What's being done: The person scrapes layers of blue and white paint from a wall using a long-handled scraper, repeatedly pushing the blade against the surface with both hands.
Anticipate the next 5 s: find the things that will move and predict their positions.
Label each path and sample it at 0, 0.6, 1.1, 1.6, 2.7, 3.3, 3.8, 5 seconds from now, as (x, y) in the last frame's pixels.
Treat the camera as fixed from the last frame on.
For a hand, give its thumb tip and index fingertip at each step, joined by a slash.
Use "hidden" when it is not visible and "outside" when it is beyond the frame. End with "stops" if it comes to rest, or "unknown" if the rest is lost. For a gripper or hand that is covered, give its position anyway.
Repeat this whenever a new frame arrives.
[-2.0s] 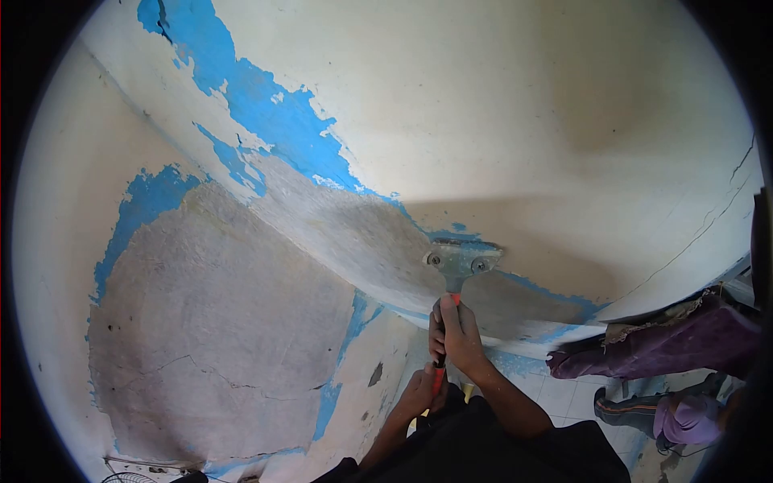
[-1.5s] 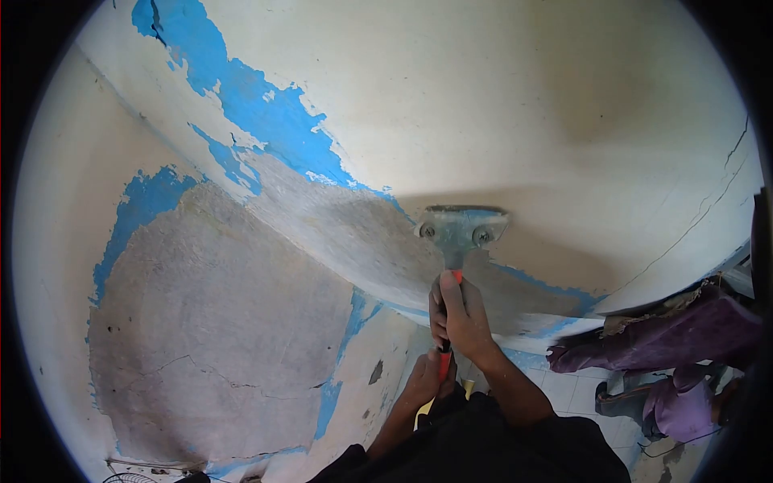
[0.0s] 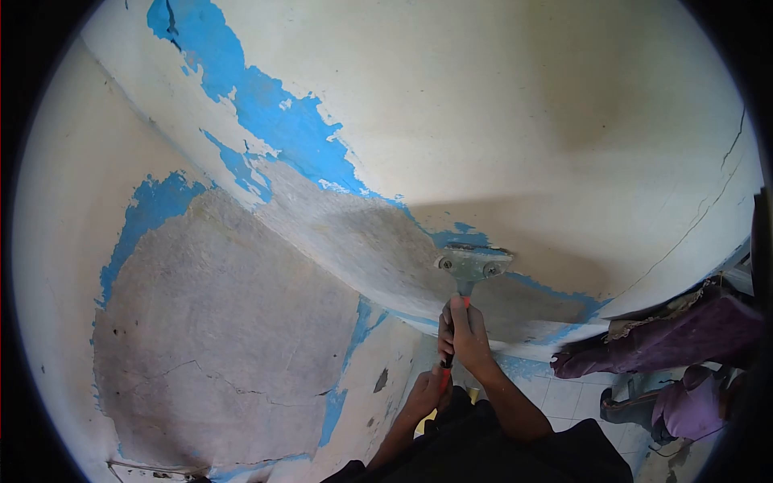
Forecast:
long-handled metal scraper with red and black grip: (465, 297) (469, 297) (472, 291) (473, 301) (455, 273) (446, 265) (456, 284) (454, 272)
left hand: (437, 363)/(446, 394) (447, 363)/(455, 393) (450, 358)/(461, 386) (453, 364)/(461, 390) (451, 343)/(467, 366) (433, 356)/(461, 352) (437, 371)/(462, 363) (432, 356)/(453, 351)
right hand: (455, 297)/(450, 324) (462, 299)/(457, 326) (464, 294)/(460, 320) (467, 303)/(463, 328) (445, 280)/(448, 310) (433, 272)/(438, 306) (448, 289)/(445, 318) (442, 278)/(440, 309)

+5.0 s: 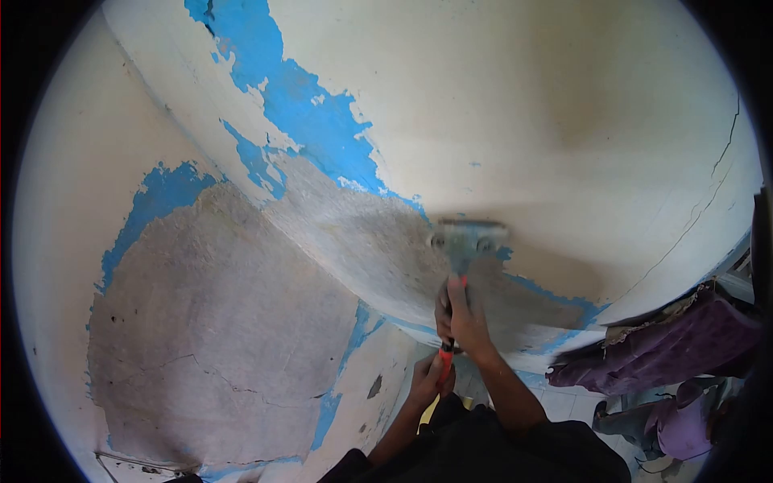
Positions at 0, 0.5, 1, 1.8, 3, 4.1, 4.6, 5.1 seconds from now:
long-handled metal scraper with red and black grip: (461, 274) (456, 286) (453, 261) (452, 273) (447, 255) (455, 301) (448, 305) (456, 281)
left hand: (436, 356)/(456, 353) (434, 365)/(455, 363) (426, 344)/(450, 342) (428, 352)/(453, 349) (421, 341)/(444, 340) (435, 367)/(453, 368) (429, 367)/(445, 370) (430, 355)/(449, 356)
right hand: (453, 277)/(449, 308) (447, 289)/(445, 319) (439, 262)/(440, 298) (440, 274)/(442, 309) (431, 257)/(432, 294) (444, 300)/(442, 324) (439, 304)/(438, 327) (445, 280)/(440, 309)

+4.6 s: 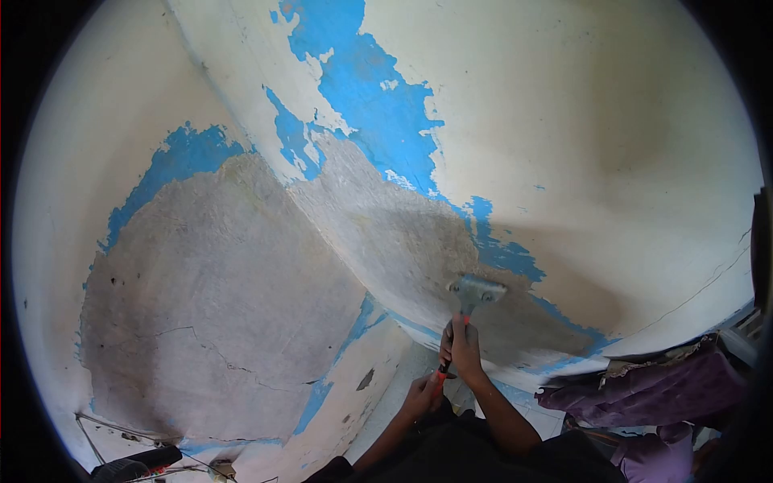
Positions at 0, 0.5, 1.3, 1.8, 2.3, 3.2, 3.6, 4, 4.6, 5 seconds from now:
long-handled metal scraper with red and black grip: (465, 315) (481, 294) (462, 314) (463, 311) (456, 303) (452, 297) (459, 307) (459, 309) (470, 299) (468, 308)
right hand: (459, 314)/(453, 336) (476, 293)/(464, 321) (466, 313)/(453, 338) (466, 310)/(455, 337) (459, 304)/(450, 333) (456, 300)/(441, 326) (463, 306)/(448, 331) (464, 305)/(446, 329) (473, 301)/(453, 328) (472, 308)/(455, 333)

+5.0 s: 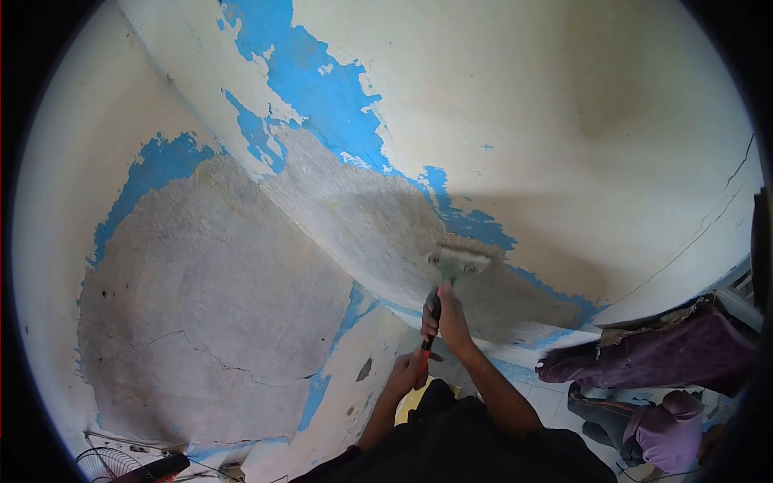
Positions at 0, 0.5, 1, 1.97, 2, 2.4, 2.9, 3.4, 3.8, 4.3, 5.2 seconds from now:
long-handled metal scraper with red and black grip: (447, 285) (445, 275) (444, 277) (459, 282) (461, 276) (457, 291) (456, 286) (459, 275) (457, 292) (456, 291) (459, 283)
left hand: (418, 347)/(437, 361) (417, 339)/(438, 356) (420, 341)/(439, 360) (430, 346)/(443, 365) (430, 344)/(443, 363) (434, 356)/(447, 377) (432, 353)/(446, 375) (435, 347)/(450, 370) (436, 359)/(452, 381) (436, 357)/(452, 380) (437, 353)/(450, 377)
right hand: (448, 283)/(434, 310) (448, 275)/(432, 303) (445, 278)/(433, 307) (461, 281)/(447, 311) (463, 274)/(449, 306) (460, 287)/(448, 318) (460, 283)/(446, 314) (460, 275)/(447, 308) (456, 289)/(447, 319) stops

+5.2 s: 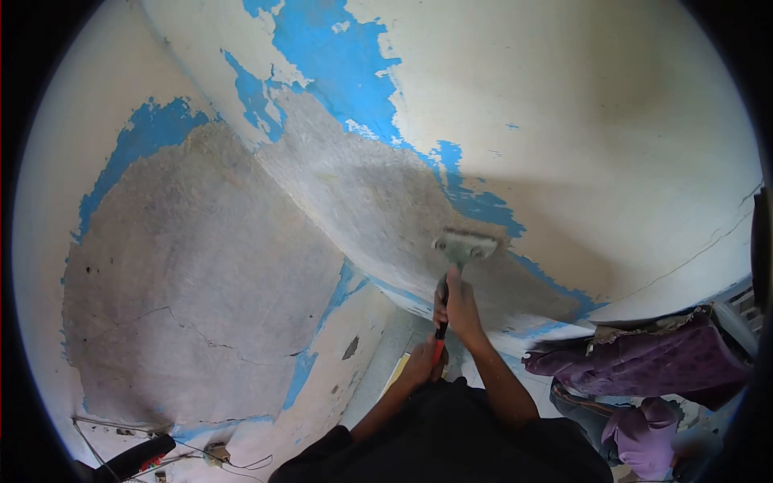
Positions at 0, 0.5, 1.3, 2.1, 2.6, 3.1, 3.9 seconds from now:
long-handled metal scraper with red and black grip: (458, 267) (449, 266) (439, 261) (455, 258) (477, 294) (490, 305) (500, 308)
left hand: (430, 337)/(442, 363) (420, 335)/(426, 367) (406, 331)/(413, 364) (414, 324)/(417, 356) (443, 348)/(443, 370) (463, 350)/(459, 369) (474, 356)/(469, 378)
right hand: (457, 268)/(445, 299) (449, 264)/(436, 297) (440, 262)/(426, 294) (454, 257)/(438, 288) (480, 292)/(463, 316) (496, 299)/(479, 322) (510, 301)/(489, 326)

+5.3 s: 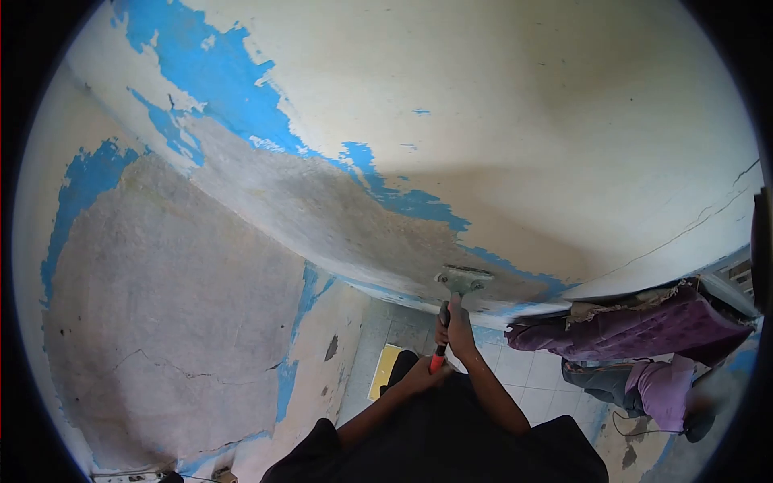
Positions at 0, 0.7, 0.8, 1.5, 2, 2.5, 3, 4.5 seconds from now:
long-handled metal scraper with red and black grip: (455, 297) (461, 300) (455, 302) (460, 301) (464, 302) (459, 296) (413, 268) (396, 256)
left hand: (449, 365)/(442, 375) (443, 362)/(433, 374) (442, 365)/(432, 377) (448, 363)/(436, 377) (442, 364)/(431, 376) (448, 354)/(438, 367) (417, 338)/(419, 349) (383, 339)/(404, 350)
right hand: (458, 294)/(447, 322) (440, 298)/(446, 320) (438, 302)/(443, 323) (444, 297)/(450, 322) (447, 297)/(452, 321) (440, 294)/(448, 318) (413, 270)/(401, 291) (394, 258)/(384, 287)

